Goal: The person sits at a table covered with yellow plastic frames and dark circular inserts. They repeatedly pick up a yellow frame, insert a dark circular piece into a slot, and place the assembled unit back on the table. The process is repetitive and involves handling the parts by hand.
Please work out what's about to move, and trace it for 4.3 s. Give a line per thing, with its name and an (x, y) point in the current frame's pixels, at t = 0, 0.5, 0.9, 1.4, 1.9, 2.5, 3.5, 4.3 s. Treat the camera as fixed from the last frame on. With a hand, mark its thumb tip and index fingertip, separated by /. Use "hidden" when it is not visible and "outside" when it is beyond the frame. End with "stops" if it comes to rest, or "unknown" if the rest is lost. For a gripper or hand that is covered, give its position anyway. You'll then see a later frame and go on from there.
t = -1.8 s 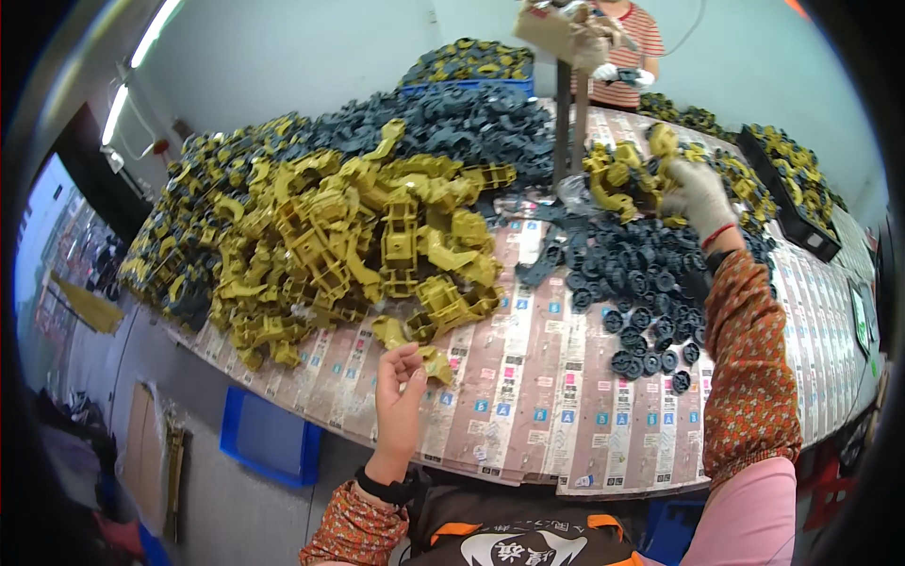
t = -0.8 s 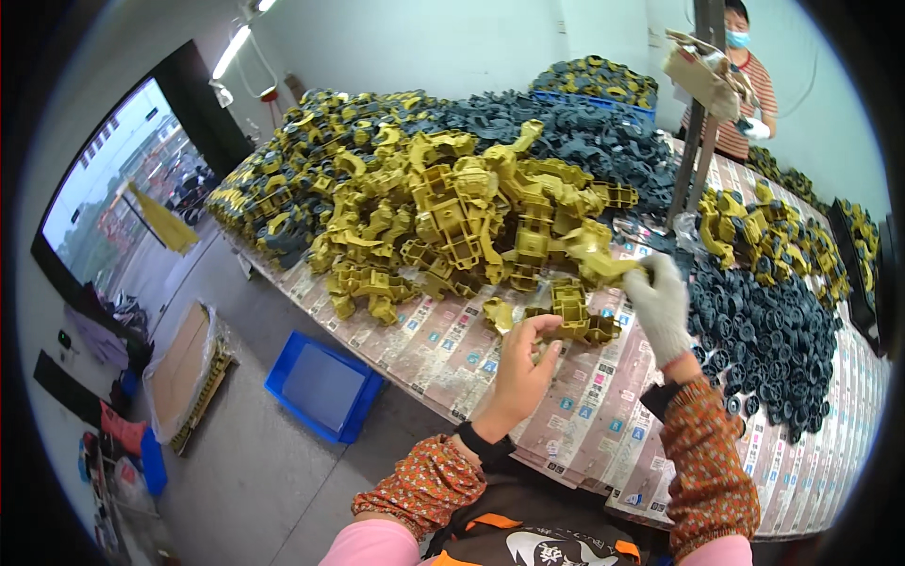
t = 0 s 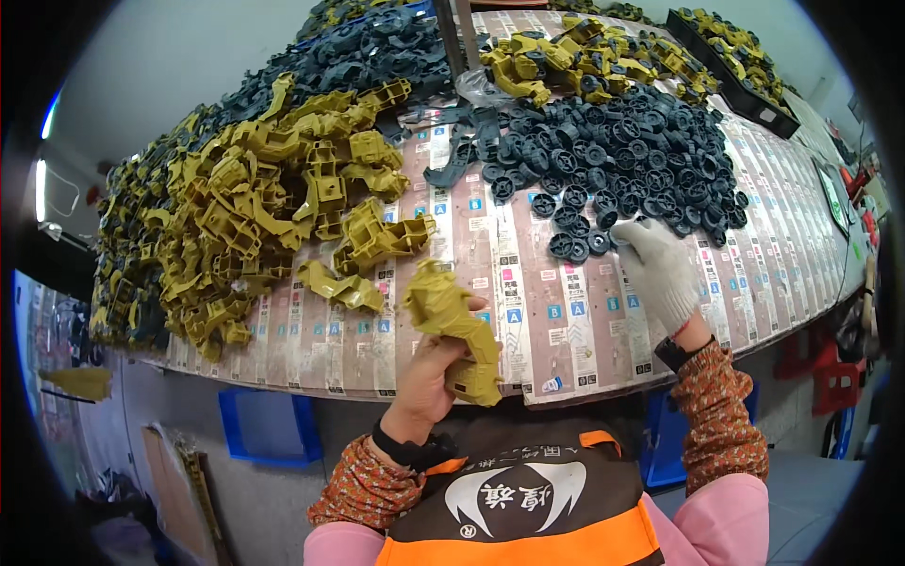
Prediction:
yellow plastic frame: (455, 328) (468, 351) (476, 371) (493, 389) (503, 390) (520, 372) (499, 362) (470, 349)
dark plastic wheel: hidden hidden hidden (524, 349) (529, 350) hidden (521, 318) (474, 300)
dark plastic wheel: (636, 260) (636, 260) (636, 260) (636, 260) (636, 260) hidden (636, 259) (536, 379)
left hand: (465, 337)/(470, 300) (463, 328)/(477, 288) (468, 340)/(471, 297) (493, 371)/(487, 337) (520, 381)/(487, 331) (551, 375)/(499, 314) (496, 340)/(497, 321) (479, 331)/(459, 307)
right hand: (627, 250)/(625, 238) (615, 257)/(603, 230) (618, 274)/(614, 242) (542, 357)/(527, 324) (549, 354)/(530, 333) (535, 382)/(518, 346) (639, 259)/(649, 251) (536, 389)/(535, 366)

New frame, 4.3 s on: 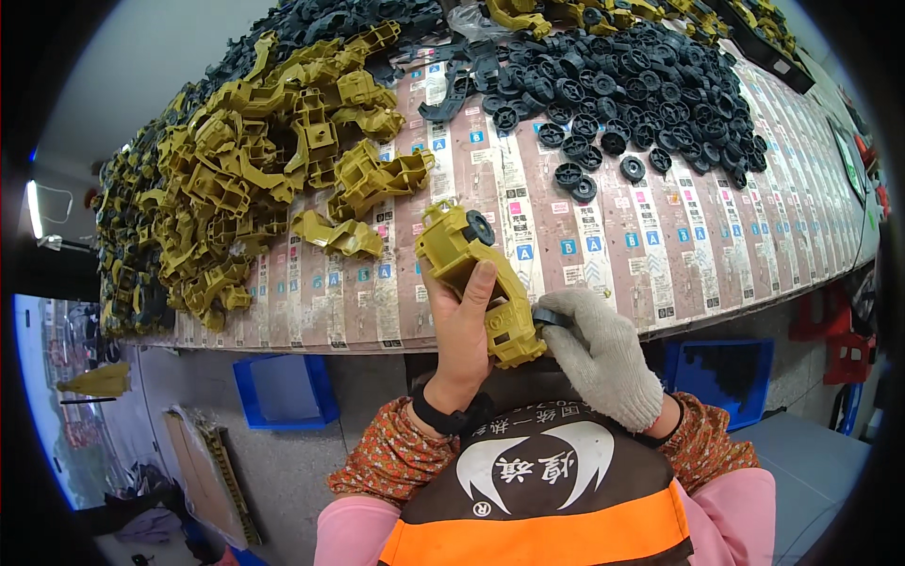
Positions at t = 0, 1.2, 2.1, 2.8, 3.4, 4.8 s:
yellow plastic frame: (478, 286) (480, 293) (535, 307) (469, 295) (490, 315) (521, 322)
dark plastic wheel: (552, 318) (540, 322) hidden hidden hidden (499, 279)
dark plastic wheel: hidden hidden hidden hidden (525, 239) (553, 278)
left hand: (487, 265)/(465, 240) (510, 292)/(439, 250) (501, 309)/(489, 241) (449, 258)/(461, 239) (483, 276)/(482, 250) (541, 311)/(511, 248)
right hand: (553, 330)/(551, 304) (560, 343)/(552, 310) (582, 291)/(576, 261) (569, 171)/(589, 168) (529, 250)/(526, 225) (556, 301)/(547, 249)

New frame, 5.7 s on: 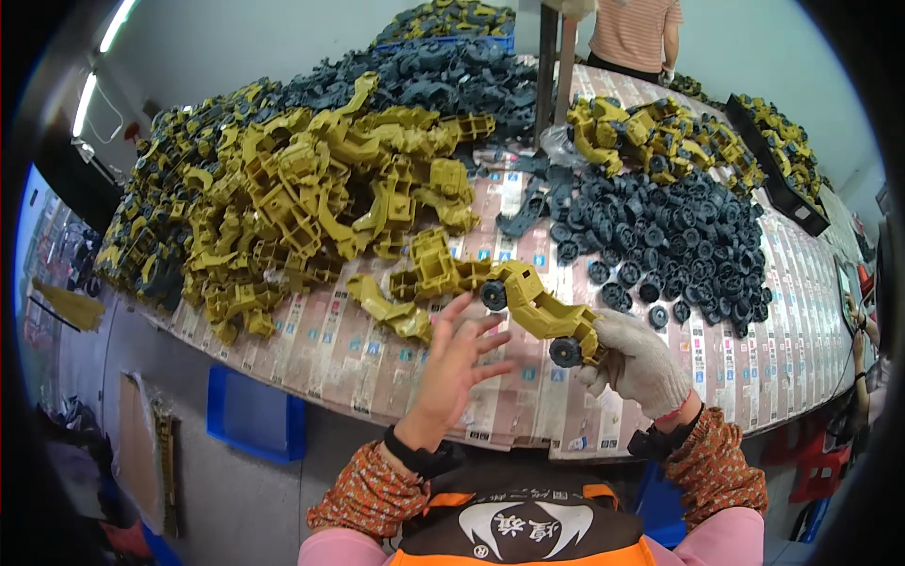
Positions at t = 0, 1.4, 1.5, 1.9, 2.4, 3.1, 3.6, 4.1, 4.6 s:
yellow plastic frame: (431, 259) (462, 249) (495, 337) (464, 365) (473, 391) (522, 411) (535, 419) (543, 418) (509, 394)
dark plastic wheel: hidden hidden hidden hidden (552, 288) (560, 371) (547, 363) (534, 355) (521, 347)
dark plastic wheel: (632, 326) (632, 326) (632, 326) (632, 326) (632, 326) (632, 326) (632, 326) (617, 347) (599, 371)
left hand: (469, 324)/(468, 298) (436, 353)/(411, 309) (460, 351)/(455, 303) (474, 368)/(468, 334) (469, 367)/(483, 355) (536, 401)/(517, 364) (549, 420)/(530, 376) (561, 411)/(545, 370) (521, 377)/(514, 360)
right hand: (602, 321)/(575, 324) (475, 281)/(496, 262) (495, 367)/(501, 334) (591, 252)/(588, 246) (558, 296)/(558, 284) (558, 385)/(558, 355) (569, 410)/(567, 386) (617, 342)/(619, 329) (588, 386)/(585, 357)

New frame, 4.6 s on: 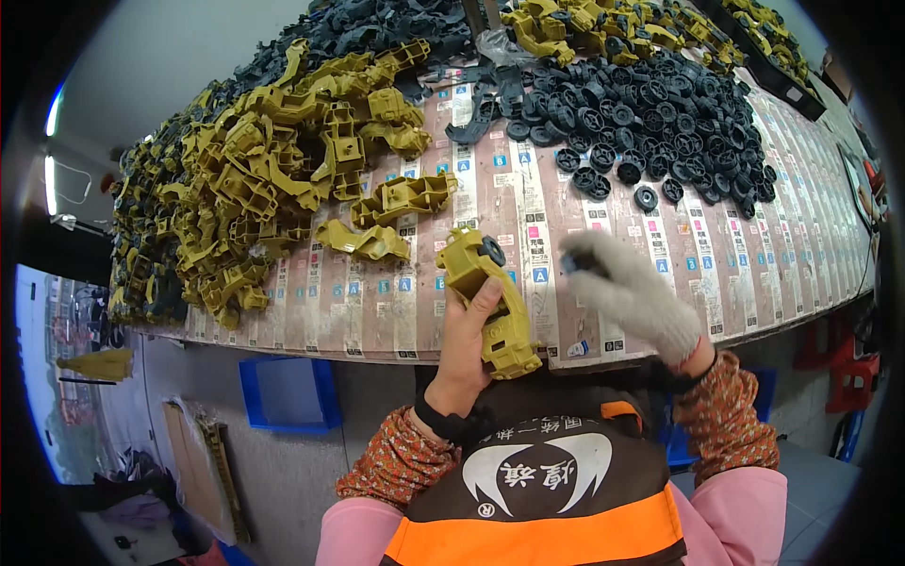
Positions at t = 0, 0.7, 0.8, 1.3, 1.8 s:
yellow plastic frame: (488, 304) (494, 300) (509, 308) (548, 312) (545, 271)
dark plastic wheel: (577, 262) (548, 336) (543, 328) (519, 289) (494, 250)
left hand: (496, 283)/(490, 268) (517, 293)/(470, 253) (533, 311)/(476, 261) (558, 338)/(547, 268) (517, 277)/(518, 240)
right hand: (574, 282)/(569, 252) (559, 356)/(551, 316) (564, 364)/(549, 323) (597, 296)/(591, 226) (601, 298)/(588, 289)

